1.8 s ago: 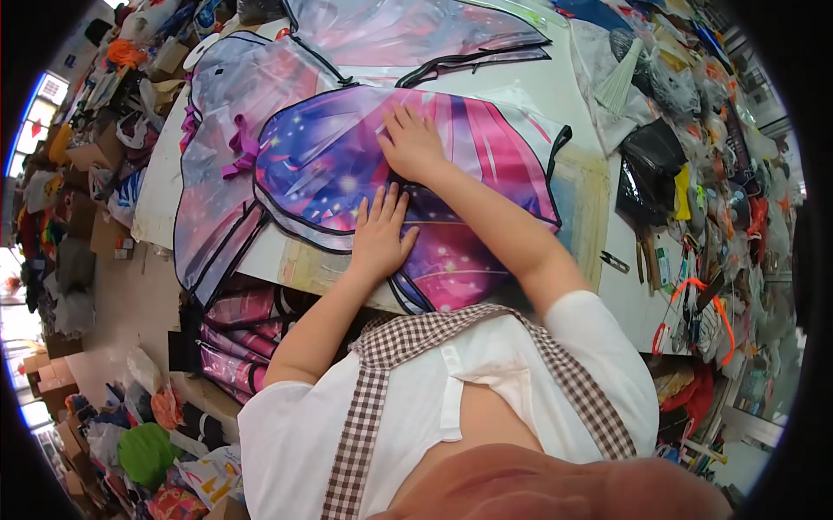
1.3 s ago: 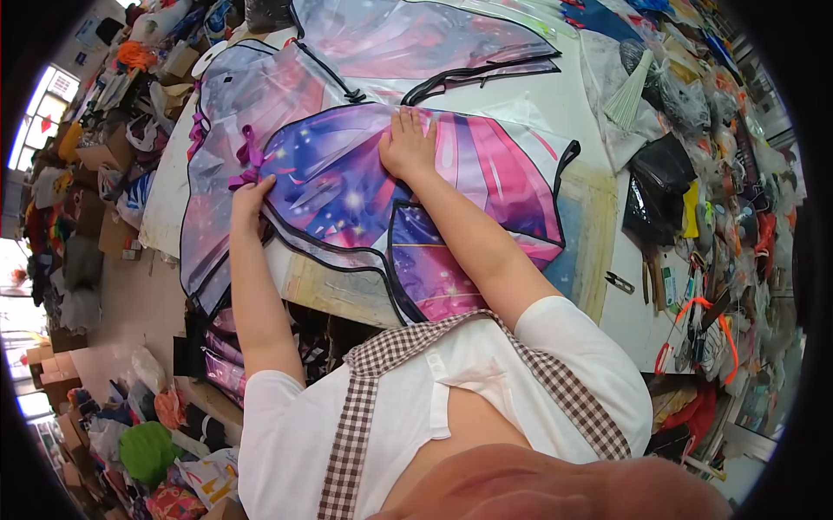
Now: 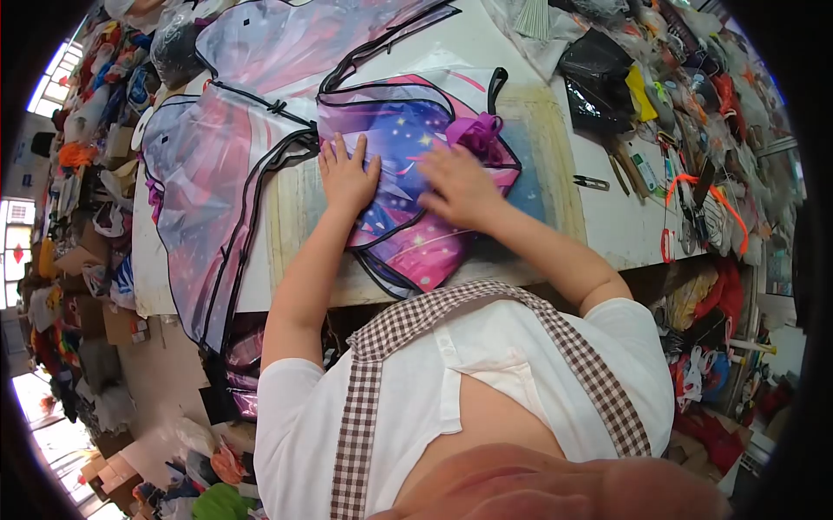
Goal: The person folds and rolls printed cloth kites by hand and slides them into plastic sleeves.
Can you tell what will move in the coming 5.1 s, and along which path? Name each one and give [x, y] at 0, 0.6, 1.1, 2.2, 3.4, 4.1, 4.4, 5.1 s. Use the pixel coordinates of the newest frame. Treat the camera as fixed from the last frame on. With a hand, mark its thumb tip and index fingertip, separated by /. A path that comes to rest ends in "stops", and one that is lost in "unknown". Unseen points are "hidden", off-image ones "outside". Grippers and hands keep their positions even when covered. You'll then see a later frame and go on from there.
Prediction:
pink and purple butterfly kite: [406, 175] [418, 180] [416, 180] [415, 148] [410, 166] [420, 160] [423, 169] [420, 158]
right hand: [423, 196]/[423, 165] [502, 139]/[515, 131] [467, 137]/[476, 111] [440, 141]/[437, 120] [450, 163]/[459, 157] [444, 144]/[446, 142] [441, 155]/[448, 148] [448, 152]/[454, 152]

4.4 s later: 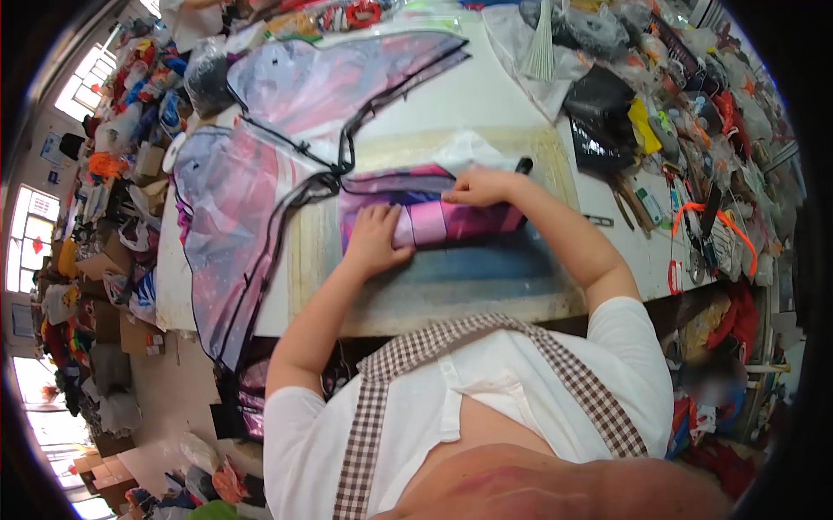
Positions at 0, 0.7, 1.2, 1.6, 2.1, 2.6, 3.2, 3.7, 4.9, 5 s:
pink and purple butterfly kite: [433, 212] [431, 201] [430, 202] [432, 204] [431, 206] [492, 252] [560, 269] [548, 260] [501, 275] [487, 286]
black and clear plastic sleeve: hidden hidden hidden hidden hidden hidden [599, 122] [510, 121] [439, 139] [446, 150]
left hand: [394, 234]/[399, 204] [404, 186]/[380, 195] [400, 191]/[383, 202] [399, 192]/[384, 202] [395, 188]/[382, 199] [409, 183]/[402, 210] [588, 165]/[587, 158] [470, 169]/[471, 166] [389, 171]/[376, 161] [395, 201]/[388, 202]
right hand: [450, 199]/[458, 191] [457, 195]/[464, 196] [449, 174]/[442, 153] [431, 186]/[454, 180] [412, 192]/[440, 183] [492, 256]/[519, 250] [564, 270]/[578, 285] [561, 273]/[575, 283] [527, 297]/[533, 301] [518, 298]/[523, 303]

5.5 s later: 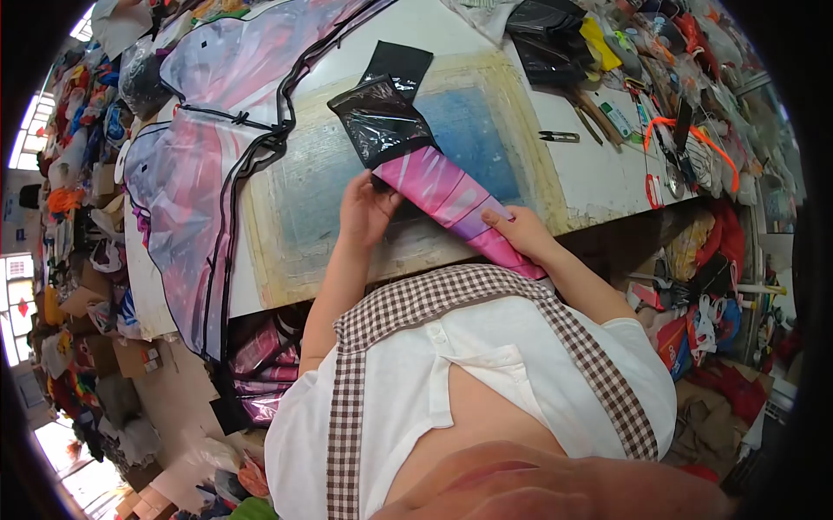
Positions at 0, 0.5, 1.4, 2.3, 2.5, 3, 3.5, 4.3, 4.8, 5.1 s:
pink and purple butterfly kite: [453, 205] [448, 201] [308, 168] [259, 408] [258, 396] [270, 369] [272, 361] stops
pink and purple butterfly kite: [229, 117] [229, 117] [229, 117] [229, 117] [229, 117] [229, 117] [229, 117] [229, 117] [213, 155] [235, 207]
black and clear plastic sleeve: [387, 114] [359, 124] [259, 133] [247, 411] [245, 400] [261, 372] [264, 364] stops
left hand: [369, 167]/[384, 159] [404, 156]/[410, 149] [329, 172]/[340, 162] [290, 382]/[298, 377] [286, 390]/[283, 403] [285, 355]/[282, 380] [251, 382]/[257, 399] [215, 265]/[212, 257] [170, 349]/[160, 331] [206, 421]/[201, 412]
right hand: [483, 213]/[492, 230] [472, 205]/[484, 214] [410, 236]/[406, 226] [344, 273]/[341, 273] [359, 261]/[355, 264] [358, 249]/[354, 254] [358, 242]/[355, 249] [312, 144]/[303, 163] [345, 62]/[319, 85] [346, 45]/[340, 55]

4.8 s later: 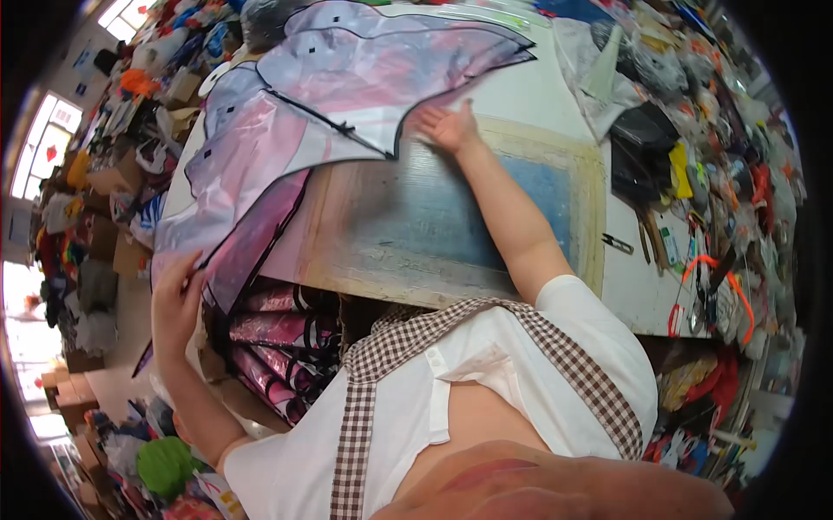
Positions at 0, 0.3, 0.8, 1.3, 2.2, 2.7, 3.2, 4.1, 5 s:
pink and purple butterfly kite: [325, 121] [300, 182] [277, 178] [256, 208] [566, 34] [589, 84] [420, 146] [408, 196] [400, 187]
left hand: [199, 275]/[198, 254] [194, 357]/[194, 346] [249, 141]/[250, 136] [245, 152]/[248, 147] [339, 91]/[345, 77] [372, 39]/[370, 32] [246, 179]/[260, 170] [429, 259]/[429, 230] [279, 193]/[266, 202]
right hand: [467, 97]/[433, 106] [474, 82]/[464, 88] [290, 108]/[286, 107] [315, 169]/[301, 158] unknown

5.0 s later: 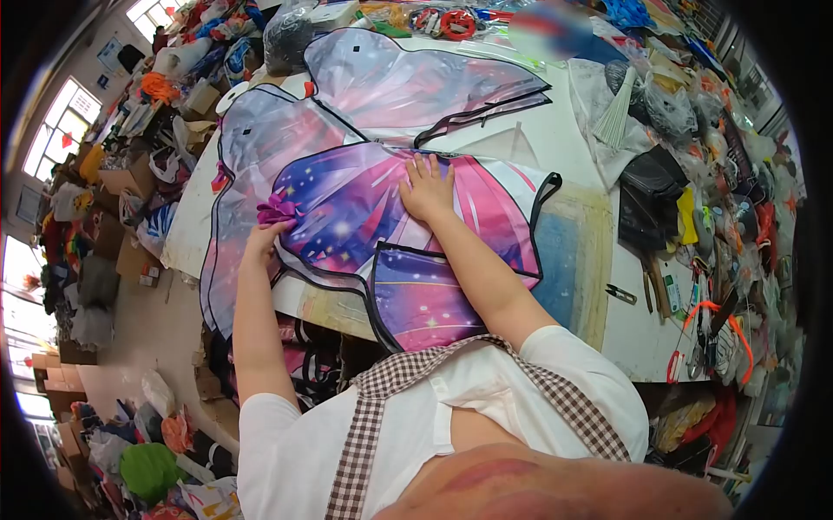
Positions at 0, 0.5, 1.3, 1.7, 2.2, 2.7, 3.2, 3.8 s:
pink and purple butterfly kite: [410, 234] [440, 241] [448, 240] [447, 248] [447, 242] [447, 243] [451, 259] [450, 258]
left hand: [288, 225]/[274, 232] [405, 222]/[403, 210] unknown
right hand: [403, 182]/[411, 158] [402, 183]/[408, 160] [449, 269]/[449, 235] [456, 296]/[464, 288] [390, 149]/[405, 148] [426, 306]/[430, 265] [527, 240]/[533, 225] [496, 216]/[500, 204]

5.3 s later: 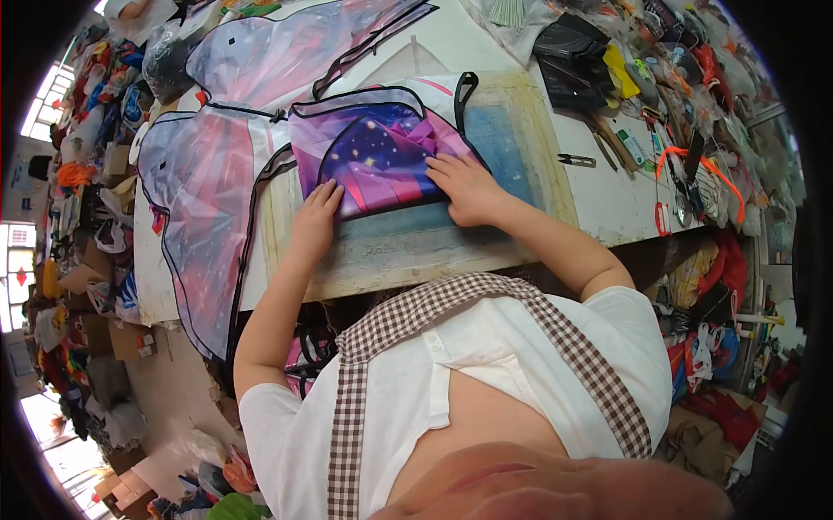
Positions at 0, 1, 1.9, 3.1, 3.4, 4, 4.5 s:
pink and purple butterfly kite: [384, 153] [391, 141] [384, 196] [390, 199] [389, 196] [385, 196] [466, 215]
left hand: [338, 208]/[336, 187] [410, 131]/[399, 134] [309, 207]/[314, 214] [351, 196]/[335, 211] [348, 184]/[334, 199] [325, 182]/[319, 197] [394, 143]/[387, 167]
right hand: [446, 186]/[434, 165] [425, 138]/[432, 142] [410, 181]/[421, 183] [395, 161]/[401, 141] [388, 174]/[413, 168] [368, 182]/[393, 163] [467, 214]/[492, 212]

